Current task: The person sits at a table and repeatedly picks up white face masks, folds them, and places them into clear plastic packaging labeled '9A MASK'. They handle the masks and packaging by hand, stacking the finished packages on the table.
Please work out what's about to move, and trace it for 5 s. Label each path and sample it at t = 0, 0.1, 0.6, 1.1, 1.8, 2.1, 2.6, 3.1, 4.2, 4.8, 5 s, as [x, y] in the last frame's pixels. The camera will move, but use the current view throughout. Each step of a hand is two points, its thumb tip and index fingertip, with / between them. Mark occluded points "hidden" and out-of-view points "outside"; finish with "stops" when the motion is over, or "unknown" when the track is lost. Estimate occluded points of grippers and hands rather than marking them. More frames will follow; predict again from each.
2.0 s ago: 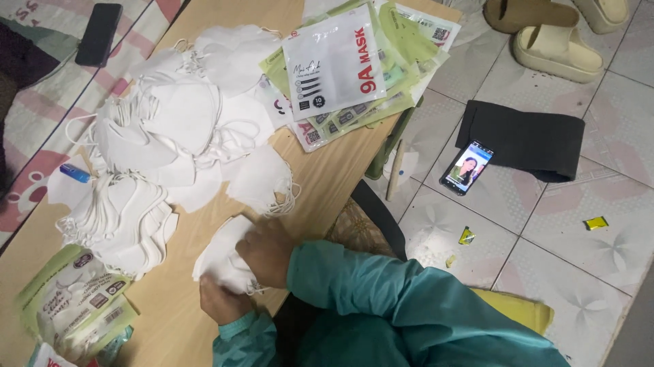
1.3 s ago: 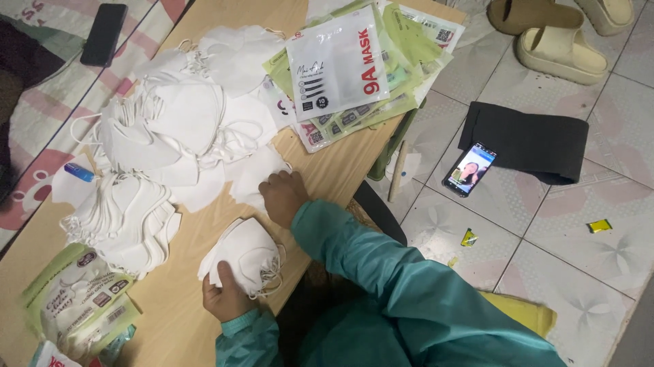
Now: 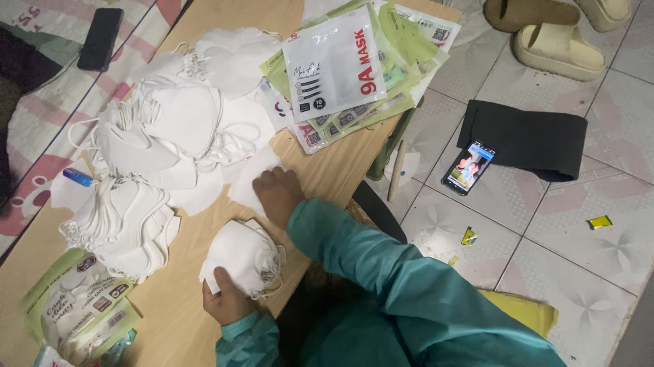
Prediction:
white face mask: [251, 177] [251, 177] [248, 177] [226, 254] [242, 255] [243, 254] hidden hidden hidden hidden hidden
white face mask: hidden hidden hidden [259, 182] [252, 182] [242, 182] [229, 255] [241, 254] [243, 251] hidden hidden
white face mask: hidden hidden hidden hidden hidden hidden [257, 181] [257, 181] [244, 179] [239, 251] [241, 252]
right hand: [271, 194]/[263, 192] [273, 194]/[266, 190] [274, 193]/[263, 185] [242, 273]/[244, 270] [271, 193]/[270, 191] [262, 190]/[259, 186] [252, 263]/[249, 262] [266, 190]/[268, 165] [262, 175]/[263, 170] [245, 239]/[246, 207] [249, 231]/[241, 212]

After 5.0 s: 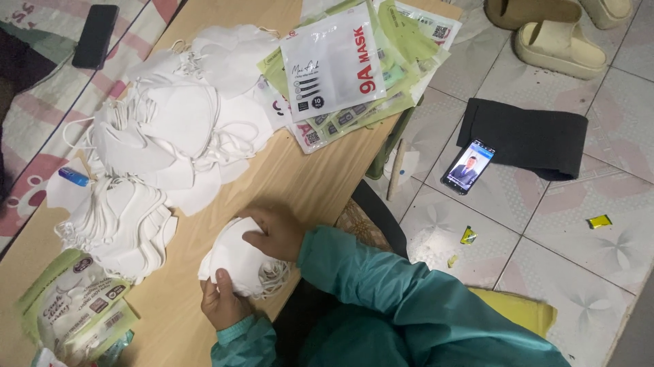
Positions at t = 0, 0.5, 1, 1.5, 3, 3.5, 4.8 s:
stack of white face masks: [241, 259] [243, 256] [241, 245] [226, 270] [258, 181] stops
small stack of white face masks: hidden hidden hidden hidden [226, 272] [233, 258] [235, 271]
white face mask: hidden hidden hidden hidden hidden [262, 179] [226, 256]
left hand: [219, 271]/[217, 260] [212, 273]/[220, 262] [197, 282]/[210, 261] [202, 280]/[206, 264] [209, 284]/[169, 290] [208, 270]/[218, 262] [192, 284]/[212, 265]
right hand: [244, 234]/[237, 215] [255, 214]/[254, 214] [258, 200]/[263, 202] [232, 249]/[231, 231] [268, 189]/[263, 185] [247, 271]/[245, 269] [245, 256]/[242, 256]

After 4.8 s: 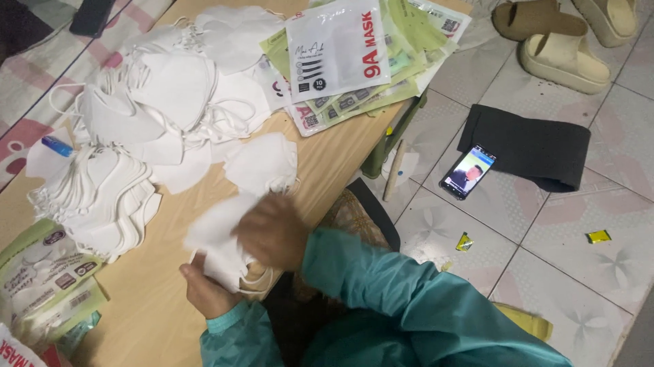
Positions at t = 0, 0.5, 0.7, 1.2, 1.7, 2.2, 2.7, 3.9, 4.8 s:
small stack of white face masks: [227, 257] [233, 247] [239, 247] [243, 248] [243, 247] [225, 254] [235, 254] [227, 256] [247, 255]
white face mask: [221, 234] [233, 244] [237, 244] [240, 246] [240, 246] hidden hidden hidden hidden
white face mask: hidden hidden [256, 163] [256, 163] [255, 163] [219, 246] [233, 251] hidden hidden
white face mask: hidden hidden hidden hidden hidden [261, 165] [257, 162] [219, 253] [241, 251]
left hand: [181, 266]/[204, 250] [207, 258]/[171, 256] [208, 258]/[203, 248] [210, 257]/[208, 249] [210, 257]/[209, 248] [188, 267]/[205, 251] [210, 261]/[191, 256] [201, 265]/[212, 258] [215, 263]/[213, 253]
right hand: [240, 239]/[236, 239] [253, 196]/[244, 186] [268, 189]/[264, 182] [273, 176]/[272, 178] [290, 177]/[278, 168] [245, 240]/[240, 241] [270, 185]/[269, 181] [238, 253]/[249, 261] [275, 192]/[268, 182]

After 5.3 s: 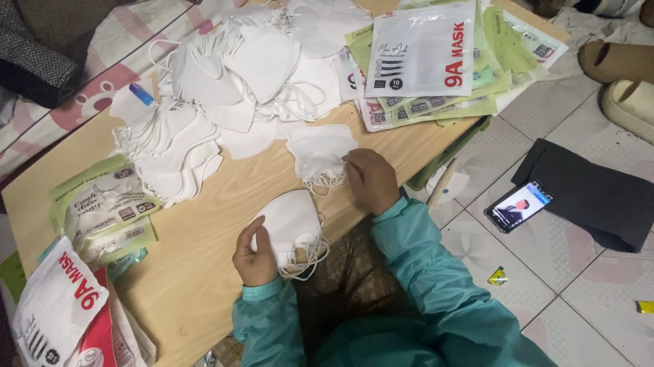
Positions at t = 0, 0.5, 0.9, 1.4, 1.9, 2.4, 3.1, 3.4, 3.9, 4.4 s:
small stack of white face masks: [291, 229] [285, 231] [291, 230] [286, 226] [279, 232] [285, 231] [284, 237] [277, 229] [284, 229] [291, 231]
white face mask: [321, 151] [287, 223] [294, 225] [289, 221] hidden hidden hidden hidden hidden hidden
white face mask: hidden [323, 147] [323, 147] [318, 145] [278, 224] [286, 227] hidden hidden hidden hidden
white face mask: hidden hidden hidden hidden [324, 148] [314, 146] [287, 182] [284, 222] [288, 224] [296, 225]
white face mask: hidden hidden hidden hidden hidden hidden hidden [323, 148] [312, 146] [296, 152]
left hand: [262, 230]/[261, 219] [253, 223]/[260, 217] [262, 225]/[258, 219] [261, 228]/[262, 221] [242, 232]/[250, 230] [259, 229]/[257, 224] [240, 230]/[258, 224] [254, 229]/[256, 219] [256, 232]/[229, 219] [256, 229]/[259, 224]
right hand: [350, 166]/[343, 159] [311, 223]/[302, 220] [333, 164]/[332, 151] [341, 154]/[335, 152] [303, 214]/[301, 218] [325, 169]/[325, 161] [306, 198]/[299, 197] [291, 232]/[291, 231] [325, 166]/[324, 162] [318, 166]/[314, 164]

